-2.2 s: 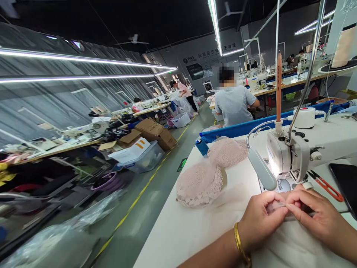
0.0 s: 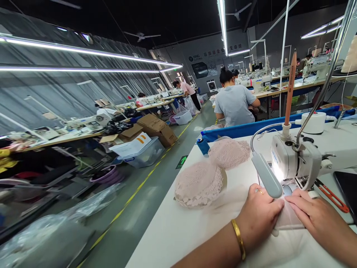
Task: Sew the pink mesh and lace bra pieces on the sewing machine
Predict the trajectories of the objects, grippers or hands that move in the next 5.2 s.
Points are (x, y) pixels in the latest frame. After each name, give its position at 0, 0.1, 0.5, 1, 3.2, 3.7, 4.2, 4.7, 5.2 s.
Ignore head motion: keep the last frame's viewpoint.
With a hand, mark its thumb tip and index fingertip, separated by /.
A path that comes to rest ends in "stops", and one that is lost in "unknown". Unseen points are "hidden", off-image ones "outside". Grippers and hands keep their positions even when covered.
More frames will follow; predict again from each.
sheer pink mesh piece: (287, 214) (287, 214) (288, 215) (286, 209) (284, 201) (284, 203) (292, 208) (286, 208) (289, 205)
left hand: (280, 208)/(283, 210) (279, 207)/(282, 209) (282, 213)/(284, 208) (275, 215)/(281, 215) (278, 202)/(278, 209) (299, 232)/(282, 216) (285, 226)/(283, 226) (284, 223)/(284, 225) (284, 222)/(286, 222)
right hand: (295, 203)/(285, 202) (296, 202)/(285, 201) (299, 203)/(286, 201) (294, 212)/(285, 214) (298, 204)/(285, 201) (298, 211)/(284, 202) (313, 203)/(297, 202) (308, 216)/(293, 216) (305, 210)/(289, 207)

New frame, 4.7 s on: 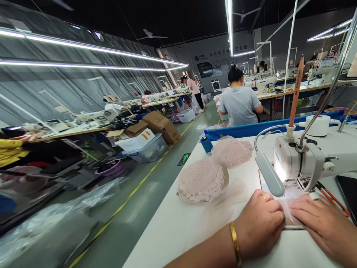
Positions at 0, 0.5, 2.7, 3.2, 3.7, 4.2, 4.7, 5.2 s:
sheer pink mesh piece: (287, 208) (289, 206) (204, 180) hidden hidden hidden hidden hidden
sheer pink mesh piece: (234, 193) (234, 193) (234, 193) (236, 198) (267, 208) (284, 215) (291, 212) (287, 215)
left hand: (284, 223)/(283, 225) (284, 222)/(286, 223) (203, 165)/(201, 166) (219, 210)/(218, 210) (250, 216)/(256, 209) (285, 229)/(271, 219) (288, 222)/(276, 223) (274, 215)/(270, 223)
right hand: (308, 217)/(293, 217) (305, 212)/(289, 208) unknown

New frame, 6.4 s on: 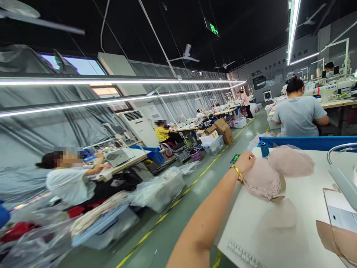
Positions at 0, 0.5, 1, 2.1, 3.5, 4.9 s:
sheer pink mesh piece: (279, 227) (303, 227) outside outside outside outside
left hand: (257, 156)/(259, 158) (297, 243)/(292, 240) outside/(340, 230) (333, 233)/(340, 220) (328, 216)/(327, 217) outside

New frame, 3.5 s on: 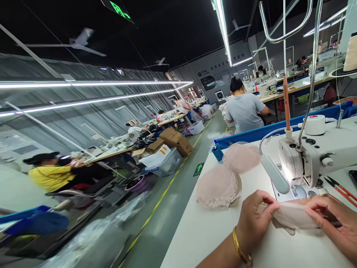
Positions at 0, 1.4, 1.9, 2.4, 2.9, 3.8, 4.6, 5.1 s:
sheer pink mesh piece: (293, 216) (306, 251) (303, 224) (308, 232) stops
left hand: (275, 204)/(274, 207) (300, 237)/(312, 253) (298, 212)/(292, 213) (306, 224)/(297, 221) (304, 219)/(296, 217) (305, 215)/(298, 215) (305, 216)/(297, 215) (294, 208)/(292, 206)
right hand: (310, 211)/(306, 214) (307, 232)/(303, 223) (301, 216)/(305, 219) (298, 215)/(303, 218) (299, 209)/(307, 222) (301, 209)/(312, 221) (301, 207)/(307, 219) (300, 201)/(307, 212)

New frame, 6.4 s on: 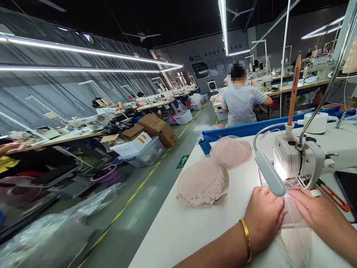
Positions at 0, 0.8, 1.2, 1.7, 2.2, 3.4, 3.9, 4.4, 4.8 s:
sheer pink mesh piece: (292, 217) (290, 202) (290, 194) (290, 197) (290, 195) (295, 212) (293, 210) (293, 200) (293, 211)
left hand: (285, 210)/(285, 205) (281, 212)/(286, 206) (289, 210)/(297, 210) (281, 201)/(286, 205) (285, 202)/(288, 200) (293, 225)/(293, 226) (283, 211)/(286, 215) (282, 202)/(288, 210) (287, 227)/(290, 232)
right hand: (298, 197)/(286, 193) (301, 202)/(293, 206) (301, 193)/(296, 203) (302, 199)/(299, 212) (304, 197)/(293, 202) (299, 228)/(309, 232) (300, 248)/(289, 210) (302, 199)/(292, 200) (300, 229)/(302, 233)

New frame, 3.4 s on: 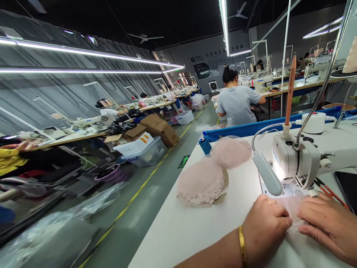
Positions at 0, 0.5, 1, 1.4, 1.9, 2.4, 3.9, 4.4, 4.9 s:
sheer pink mesh piece: (293, 212) (291, 211) (292, 200) (292, 212) (288, 207) (288, 205) (288, 214) (294, 217) (291, 211)
left hand: (292, 225)/(291, 227) (282, 211)/(284, 215) (281, 202)/(287, 210) (286, 228)/(288, 232) (278, 213)/(281, 217) (280, 211)/(282, 215) (284, 226)/(280, 220) (287, 223)/(288, 222) (287, 219)/(288, 221)
right hand: (297, 228)/(308, 233) (298, 248)/(287, 210) (301, 199)/(291, 200) (298, 229)/(301, 233) (299, 219)/(289, 214) (300, 210)/(288, 205) (302, 216)/(285, 217) (309, 210)/(300, 216) (306, 211)/(287, 206)

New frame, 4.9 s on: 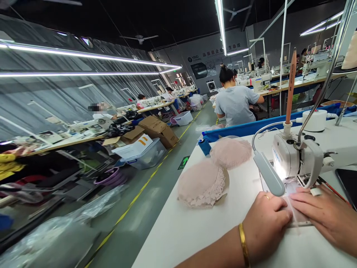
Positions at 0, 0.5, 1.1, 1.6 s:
sheer pink mesh piece: (293, 210) (289, 208) (290, 195) (290, 195)
left hand: (289, 218)/(290, 220) (282, 213)/(287, 214) (289, 205)/(287, 206) (285, 204)/(286, 209)
right hand: (308, 210)/(289, 205) (303, 214)/(288, 208) (295, 203)/(293, 212) (297, 207)/(293, 213)

